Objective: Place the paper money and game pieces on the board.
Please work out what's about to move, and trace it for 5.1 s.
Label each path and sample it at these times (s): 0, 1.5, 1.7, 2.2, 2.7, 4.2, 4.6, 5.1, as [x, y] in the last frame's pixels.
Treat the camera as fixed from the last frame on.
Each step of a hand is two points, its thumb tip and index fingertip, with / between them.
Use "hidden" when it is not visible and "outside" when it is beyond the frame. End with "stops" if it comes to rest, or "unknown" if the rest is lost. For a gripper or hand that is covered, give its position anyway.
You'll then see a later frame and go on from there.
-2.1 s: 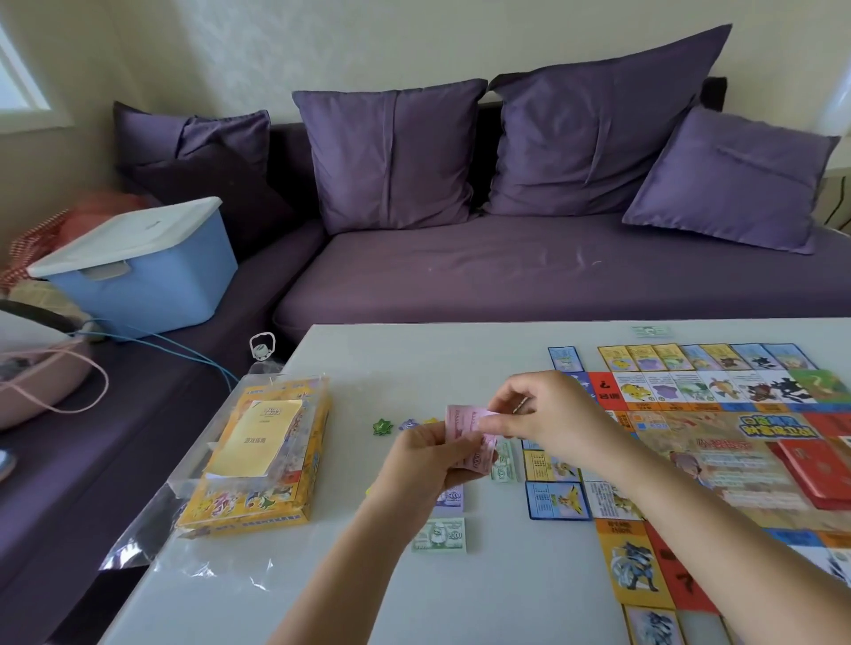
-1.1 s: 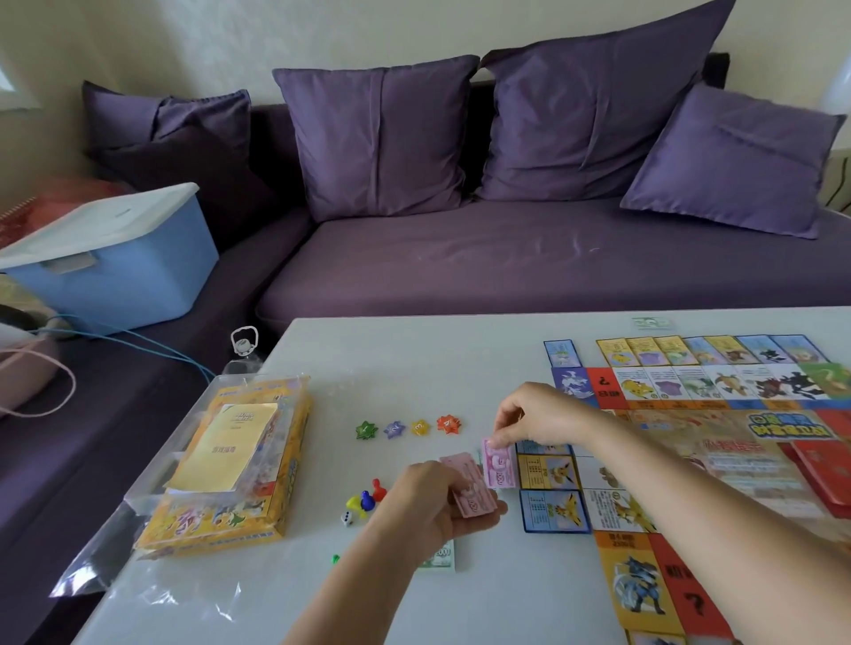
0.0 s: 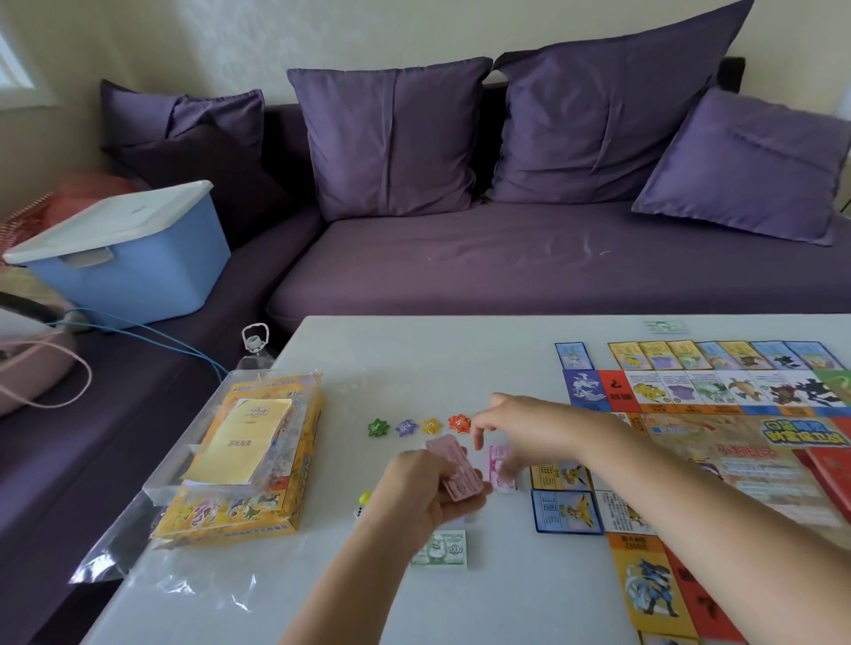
stack of pink play money: [456, 468] [510, 479] [560, 512] [769, 632] outside outside outside outside
left hand: [455, 476]/[470, 464] [525, 494]/[535, 481] [587, 534]/[599, 525] [770, 621]/[795, 628] outside outside outside outside
right hand: [496, 474]/[471, 445] [534, 509]/[553, 513] [596, 538]/[610, 548] outside outside outside outside outside

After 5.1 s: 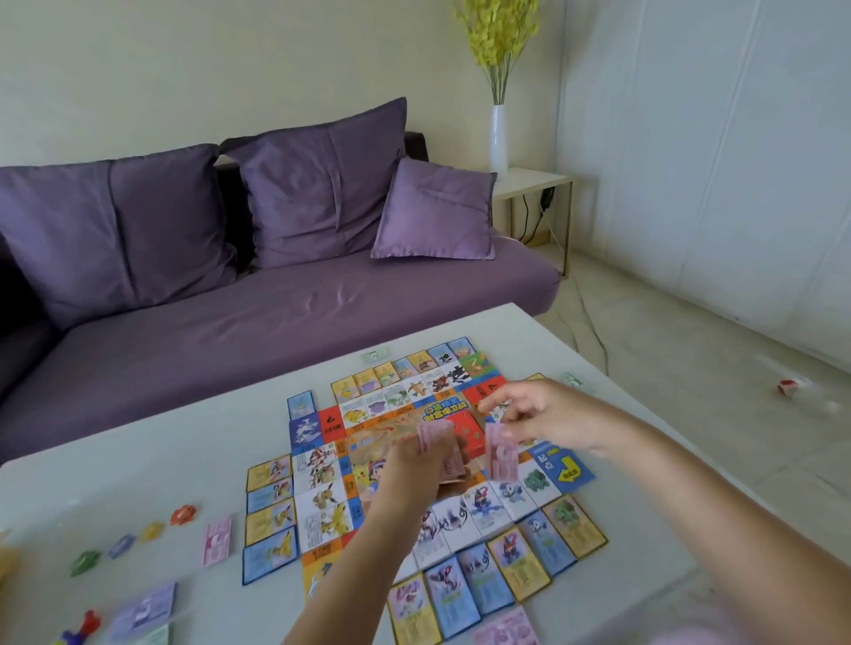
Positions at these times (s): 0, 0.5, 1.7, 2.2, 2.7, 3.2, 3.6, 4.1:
stack of pink play money: [441, 450] [518, 368] [547, 375] [551, 370] [516, 352] [434, 380] [344, 359] [338, 352]
pink play banknote: [501, 451] [580, 358] [576, 384] stops
pink play banknote: hidden hidden hidden hidden hidden [482, 367] [429, 336] [379, 351]
left hand: [449, 434]/[464, 449] [520, 362]/[538, 365] [548, 371]/[554, 369] [555, 366]/[562, 362] [534, 346]/[528, 356] [442, 366]/[456, 379] [347, 357]/[363, 355] [339, 352]/[351, 350]
right hand: [497, 434]/[478, 414] [593, 365]/[594, 377] [590, 380]/[581, 375] [593, 362]/[581, 359] [537, 335]/[536, 341] [495, 352]/[488, 339] [435, 328]/[433, 329] [380, 334]/[393, 341]

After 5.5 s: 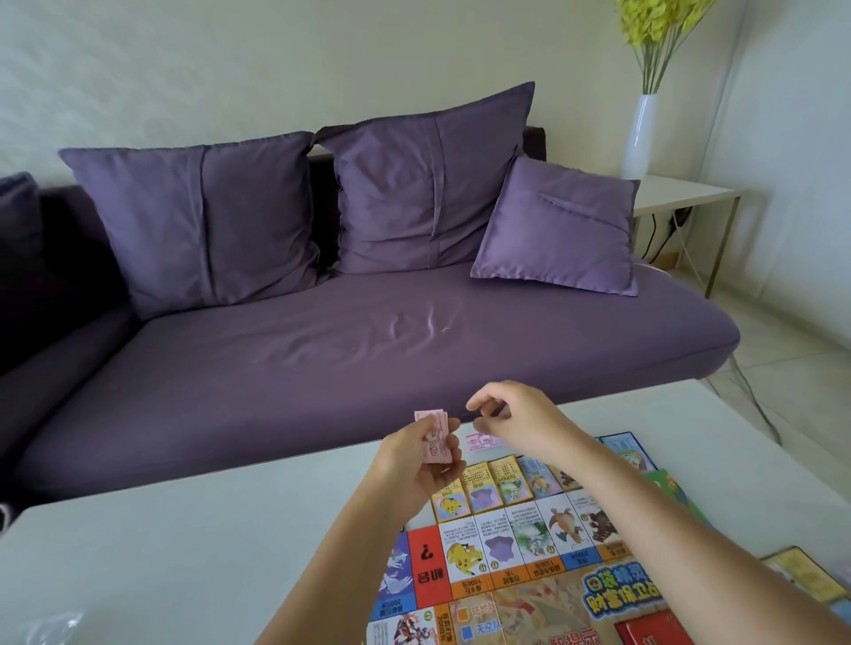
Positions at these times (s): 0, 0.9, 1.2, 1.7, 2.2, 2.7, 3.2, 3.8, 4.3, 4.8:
stack of pink play money: [433, 436] outside outside outside outside outside outside stops
left hand: [433, 427]/[460, 431] [322, 643]/[379, 627] outside outside outside outside outside unknown
right hand: [471, 422]/[465, 405] outside outside outside outside outside unknown

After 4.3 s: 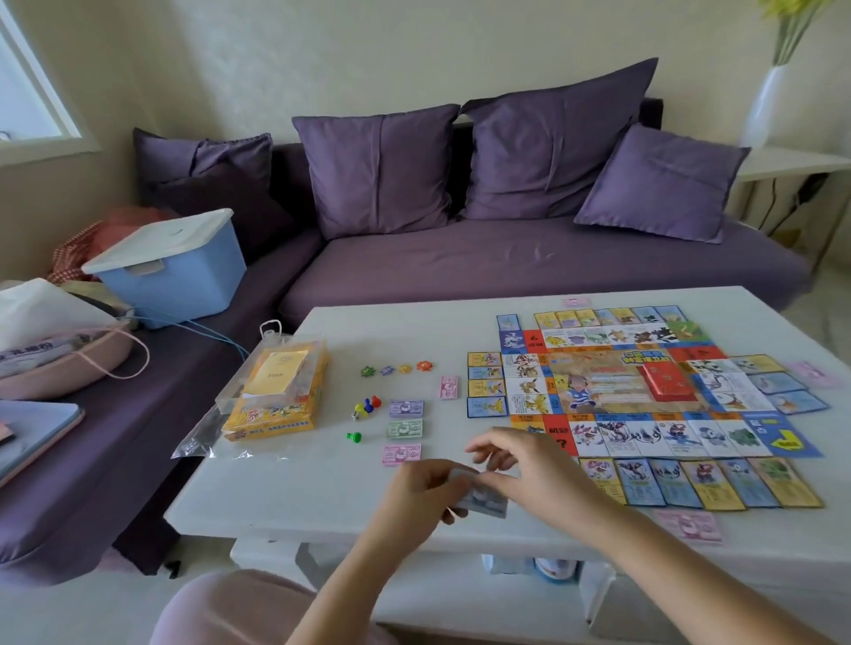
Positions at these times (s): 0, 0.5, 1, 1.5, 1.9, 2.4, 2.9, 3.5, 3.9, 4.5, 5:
stack of blue play money: [480, 493] [467, 455] [443, 425] [436, 404] [424, 411] [405, 405] [415, 405] [489, 432] [590, 496] [622, 513] [629, 516]
blue play banknote: hidden hidden hidden hidden hidden hidden hidden [522, 390] [683, 469] [691, 521] [690, 522]
left hand: [462, 478]/[482, 486] [471, 445]/[484, 440] [437, 399]/[447, 411] [430, 390]/[438, 386] [418, 392]/[431, 392] [398, 385]/[408, 384] [410, 383]/[419, 388] [481, 404]/[501, 410] [588, 477]/[614, 486] [623, 504]/[654, 513] [634, 507]/[666, 516]
right hand: [469, 477]/[461, 452] [466, 447]/[467, 425] [461, 377]/[458, 377] [446, 368]/[452, 368] [444, 393]/[434, 371] [445, 392]/[431, 373] [427, 358]/[435, 363] [531, 386]/[523, 385] [686, 461]/[696, 462] [695, 507]/[721, 524] [724, 534]/[739, 526]

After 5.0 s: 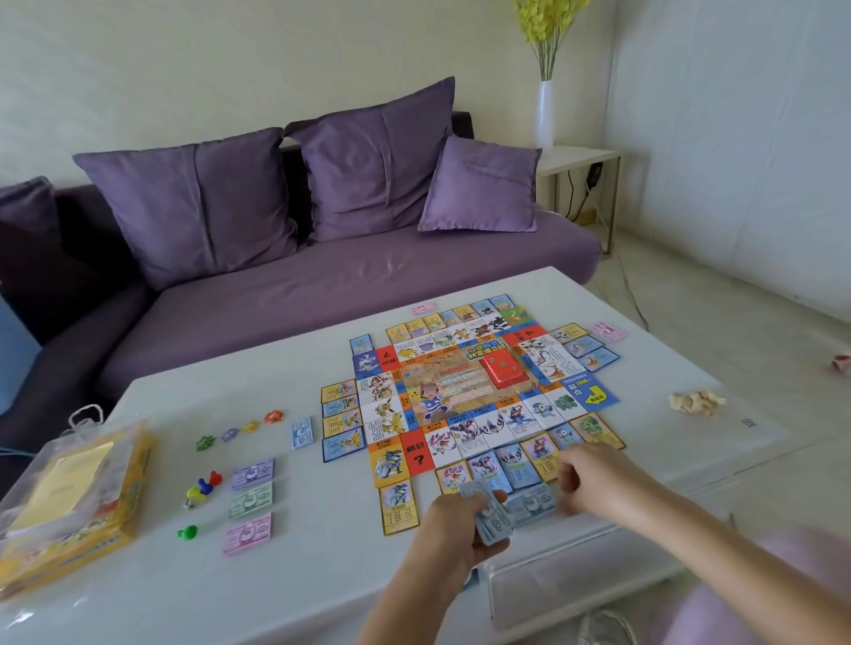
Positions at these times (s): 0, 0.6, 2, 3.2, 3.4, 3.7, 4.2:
stack of blue play money: [487, 513] [486, 516] [358, 315] [391, 306] [393, 305] [393, 307] [404, 287]
blue play banknote: hidden hidden [431, 279] [422, 309] [420, 311] [418, 311] hidden
left hand: [481, 508]/[507, 507] [481, 509]/[507, 506] [359, 314]/[373, 308] [391, 304]/[394, 302] [394, 303]/[401, 301] [395, 302]/[400, 304] [413, 286]/[410, 291]
right hand: [559, 503]/[565, 493] [550, 516]/[552, 505] [441, 274]/[441, 278] [425, 312]/[422, 298] [423, 314]/[418, 304] [420, 311]/[417, 303] [407, 269]/[406, 269]

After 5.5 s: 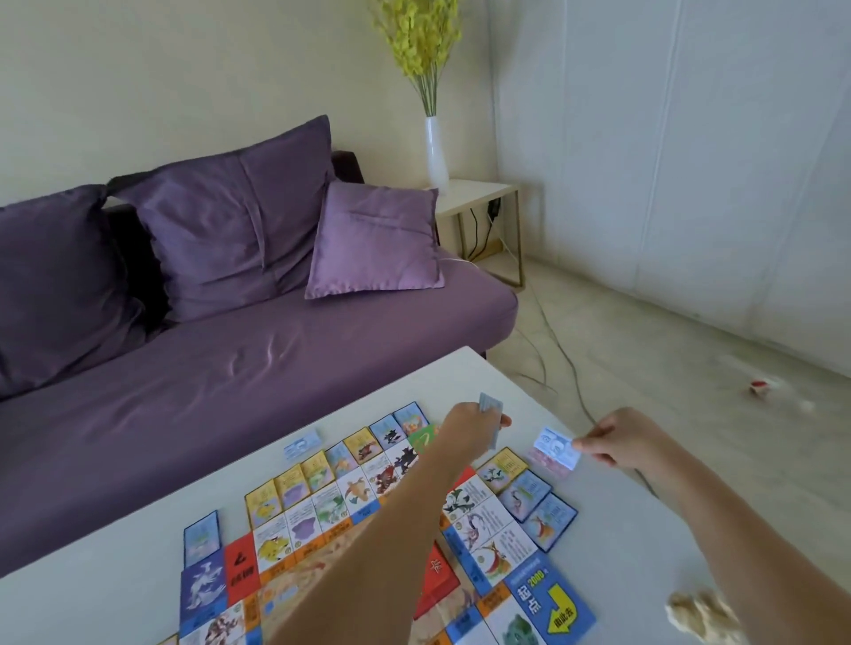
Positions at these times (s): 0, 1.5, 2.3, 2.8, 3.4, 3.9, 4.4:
stack of blue play money: [491, 412] [512, 409] [355, 508] outside outside outside outside
blue play banknote: [557, 448] [553, 459] [554, 468] [554, 468] hidden hidden hidden
left hand: [493, 406]/[508, 421] [514, 409]/[524, 425] [352, 493]/[383, 495] outside outside outside outside
right hand: [573, 449]/[599, 463] [552, 452]/[564, 439] [357, 556]/[353, 432] outside outside outside outside

